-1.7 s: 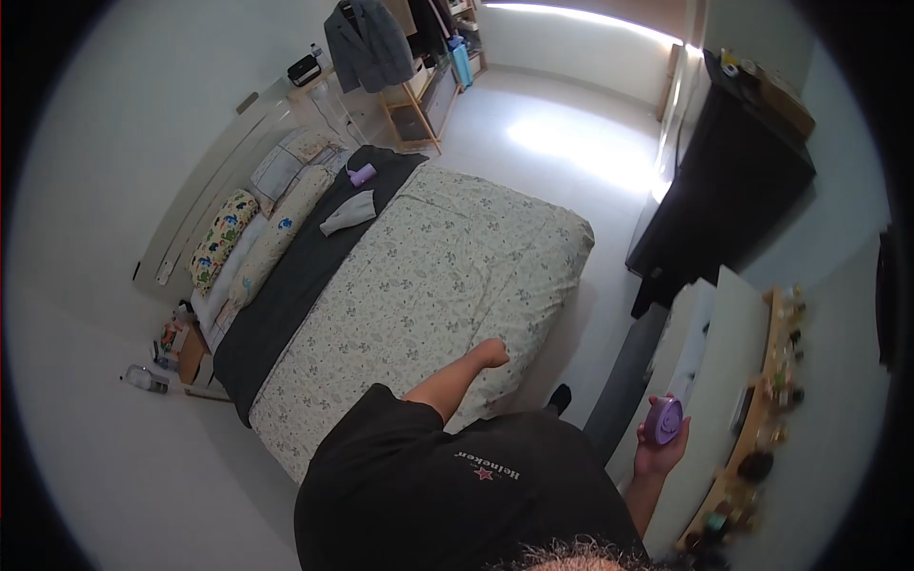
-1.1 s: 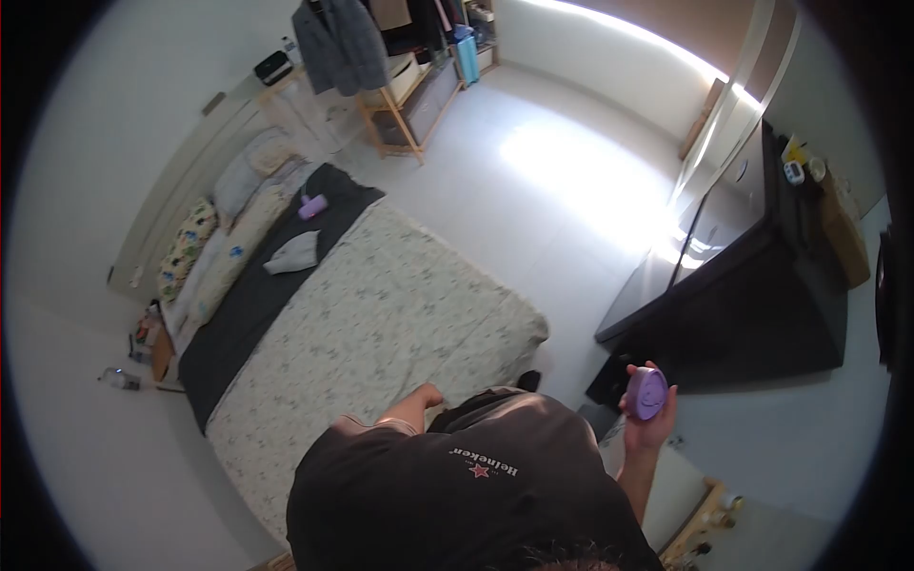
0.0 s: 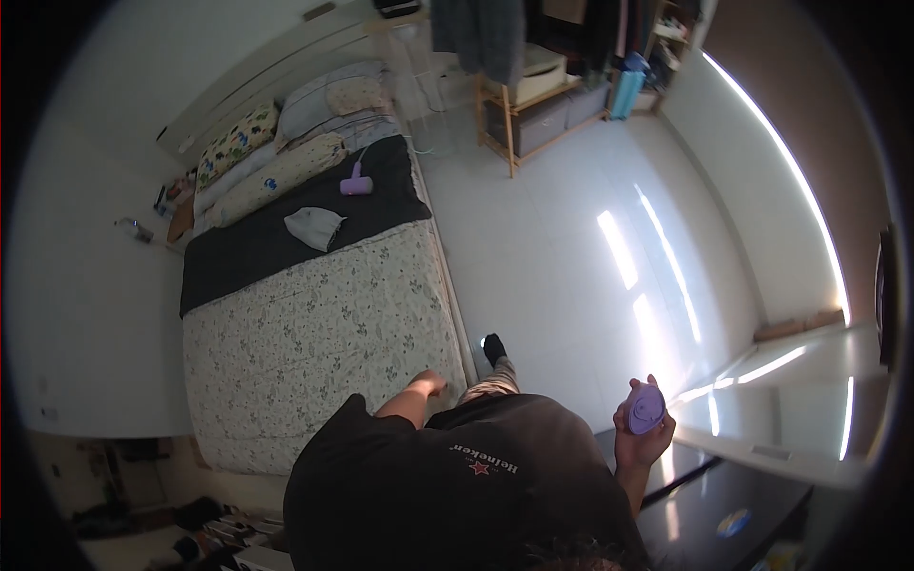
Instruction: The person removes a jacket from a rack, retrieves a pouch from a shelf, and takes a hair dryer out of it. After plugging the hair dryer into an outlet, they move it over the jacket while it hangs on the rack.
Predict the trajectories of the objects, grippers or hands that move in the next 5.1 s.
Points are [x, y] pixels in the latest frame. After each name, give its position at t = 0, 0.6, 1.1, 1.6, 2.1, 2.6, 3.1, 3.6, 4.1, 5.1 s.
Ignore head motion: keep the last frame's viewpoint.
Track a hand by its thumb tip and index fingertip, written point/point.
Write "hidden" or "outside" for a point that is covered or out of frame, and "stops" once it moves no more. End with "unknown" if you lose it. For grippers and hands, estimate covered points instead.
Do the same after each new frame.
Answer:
translucent purple water tank: [644, 408] [525, 146] [438, 57] [395, 58] [369, 61] [345, 66] [343, 64] [347, 61] [350, 59] [431, 12]
purple handheld garment steamer: [356, 186] [356, 186] [356, 186] [353, 183] [346, 167] [328, 92] [335, 75] [337, 70] [340, 68] [413, 8]
left hand: [446, 385]/[438, 392] [408, 249]/[409, 263] [388, 234]/[399, 244] [353, 183]/[355, 201] [359, 166]/[348, 181] [340, 101]/[321, 99] [349, 85]/[332, 74] [350, 77]/[334, 68] [352, 76]/[340, 64] [413, 20]/[424, 2]
right hand: [666, 403]/[650, 371] [528, 134]/[514, 134] [440, 47]/[424, 57] [395, 48]/[389, 62] [367, 53]/[362, 66] [344, 58]/[342, 66] [342, 67]/[341, 63] [343, 65]/[344, 62] [347, 61]/[347, 60] [417, 20]/[414, 18]

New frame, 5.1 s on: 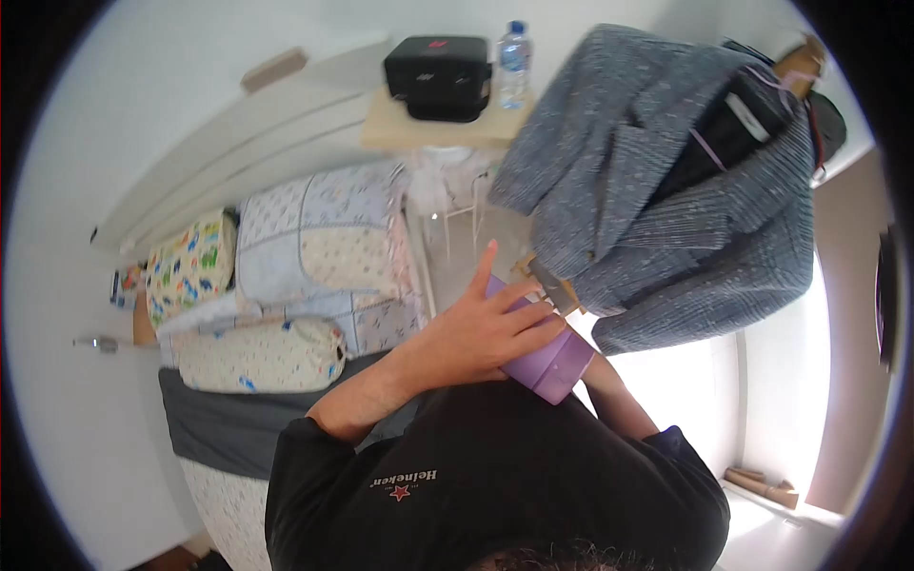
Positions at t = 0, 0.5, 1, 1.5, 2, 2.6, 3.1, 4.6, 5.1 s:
translucent purple water tank: [566, 368] [695, 411] [652, 412] [622, 413] [617, 375] [656, 344] [631, 348] [623, 338] [629, 349]
purple handheld garment steamer: [527, 343] [767, 332] [737, 297] [668, 320] [627, 292] [657, 235] [623, 261] [610, 254] [624, 259]
gray plaid jacket: [664, 186] [664, 186] [646, 192] [640, 189] [631, 182] [634, 170] [636, 190] [632, 183] [628, 179]
left hand: [513, 367]/[562, 323] [637, 129]/[636, 65] [555, 90]/[561, 74] [513, 160]/[515, 161] [474, 171]/[475, 174] [481, 201]/[482, 195] [481, 198]/[483, 191] [478, 200]/[481, 197] [481, 201]/[486, 198]
right hand: [520, 352]/[509, 318] [677, 360]/[685, 345] [663, 343]/[662, 343] [628, 343]/[624, 334] [625, 322]/[620, 305] [630, 264]/[633, 262] [602, 289]/[611, 289] [594, 291]/[599, 286] [607, 289]/[608, 286]

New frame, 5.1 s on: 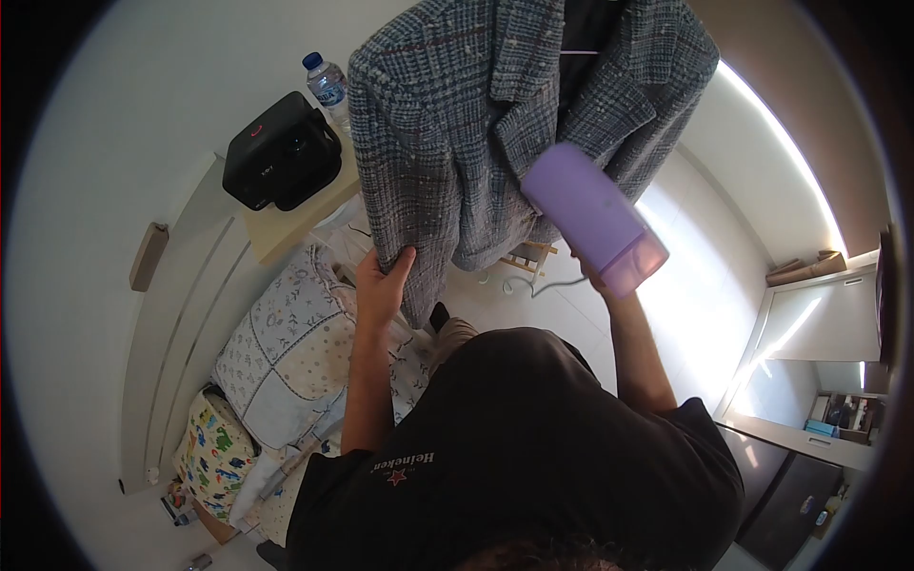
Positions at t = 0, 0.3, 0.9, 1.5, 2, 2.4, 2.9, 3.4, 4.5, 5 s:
translucent purple water tank: [634, 266] [638, 255] [604, 274] [605, 275] [606, 278] [610, 281] [626, 280] [639, 280] [612, 289] [585, 298]
purple handheld garment steamer: [583, 204] [575, 186] [563, 237] [565, 238] [569, 242] [575, 246] [592, 238] [610, 237] [576, 251] [544, 266]
right hand: [576, 232]/[574, 228] [575, 233]/[569, 230] [563, 278]/[558, 262] [567, 268]/[564, 264] [563, 271]/[569, 269] [570, 275]/[573, 269] [581, 264]/[586, 270] [593, 260]/[597, 266] [566, 276]/[573, 279] [550, 292]/[546, 285]

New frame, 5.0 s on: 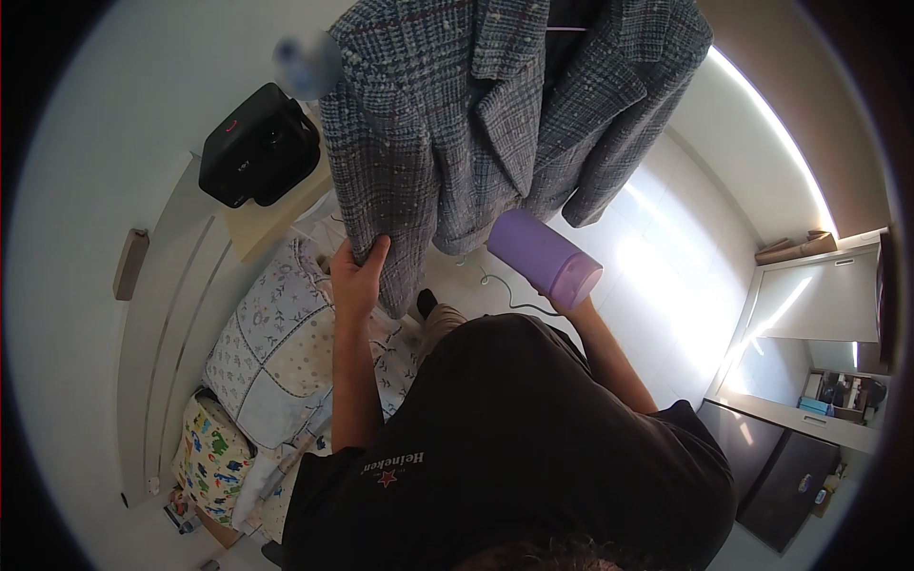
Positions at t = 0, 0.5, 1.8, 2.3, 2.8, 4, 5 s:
translucent purple water tank: [576, 281] [554, 284] [659, 246] [639, 253] [594, 261] [658, 228] [602, 227]
purple handheld garment steamer: [531, 250] [502, 263] [615, 184] [605, 204] [567, 237] [624, 177] [520, 162]
gray plaid jacket: [497, 107] [497, 107] hidden [496, 106] [494, 107] [496, 107] [492, 75]
right hand: [539, 276]/[534, 269] [520, 289]/[511, 268] [599, 206]/[597, 209] [588, 229]/[593, 232] [562, 258]/[569, 267] [607, 200]/[611, 207] [527, 188]/[534, 155]

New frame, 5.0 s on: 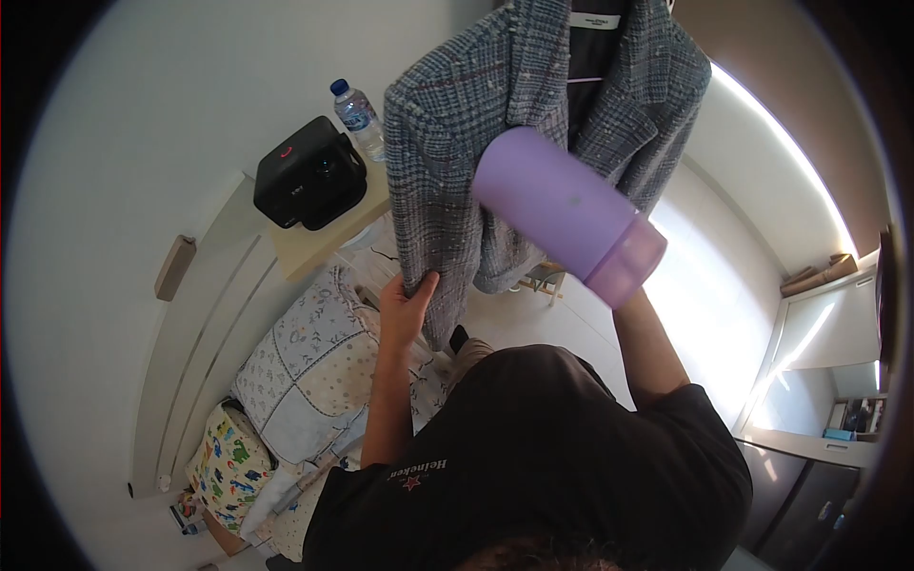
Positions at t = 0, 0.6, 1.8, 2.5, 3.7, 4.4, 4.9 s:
translucent purple water tank: [627, 263] [581, 278] [614, 289] [641, 251] [678, 251] [686, 238] [658, 260]
purple handheld garment steamer: [554, 203] [507, 234] [577, 257] [582, 187] [638, 192] [650, 181] [636, 212]
gray plaid jacket: [528, 121] [538, 145] [534, 152] [527, 139] [535, 149] stops
left hand: [432, 275]/[434, 268] [431, 279]/[435, 276] [439, 273]/[440, 268] [440, 272]/[442, 265] [450, 263]/[449, 256] unknown
right hand: [560, 227]/[566, 196] [511, 269]/[502, 244] [576, 295]/[577, 282] [588, 228]/[584, 213] [628, 224]/[632, 204] [641, 222]/[651, 195] [631, 244]/[644, 222]

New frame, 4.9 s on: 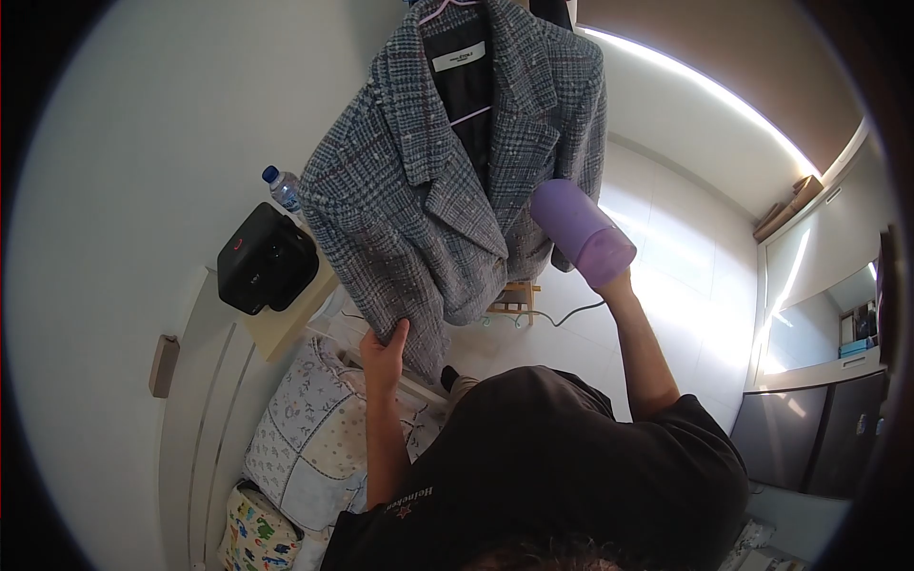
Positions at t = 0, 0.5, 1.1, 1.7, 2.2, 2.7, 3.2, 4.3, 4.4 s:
translucent purple water tank: [606, 258] [594, 255] [614, 243] [609, 271] [596, 294] [582, 319] [569, 315] [573, 310] [574, 308]
purple handheld garment steamer: [571, 218] [561, 216] [574, 193] [573, 234] [567, 266] [563, 298] [546, 296] stops
right hand: [575, 251]/[582, 225] [561, 252]/[572, 230] [576, 230]/[582, 208] [572, 260]/[579, 235] [575, 290]/[579, 277] [571, 319]/[572, 316] [556, 319]/[556, 312] [548, 319]/[558, 304] [548, 317]/[558, 303]

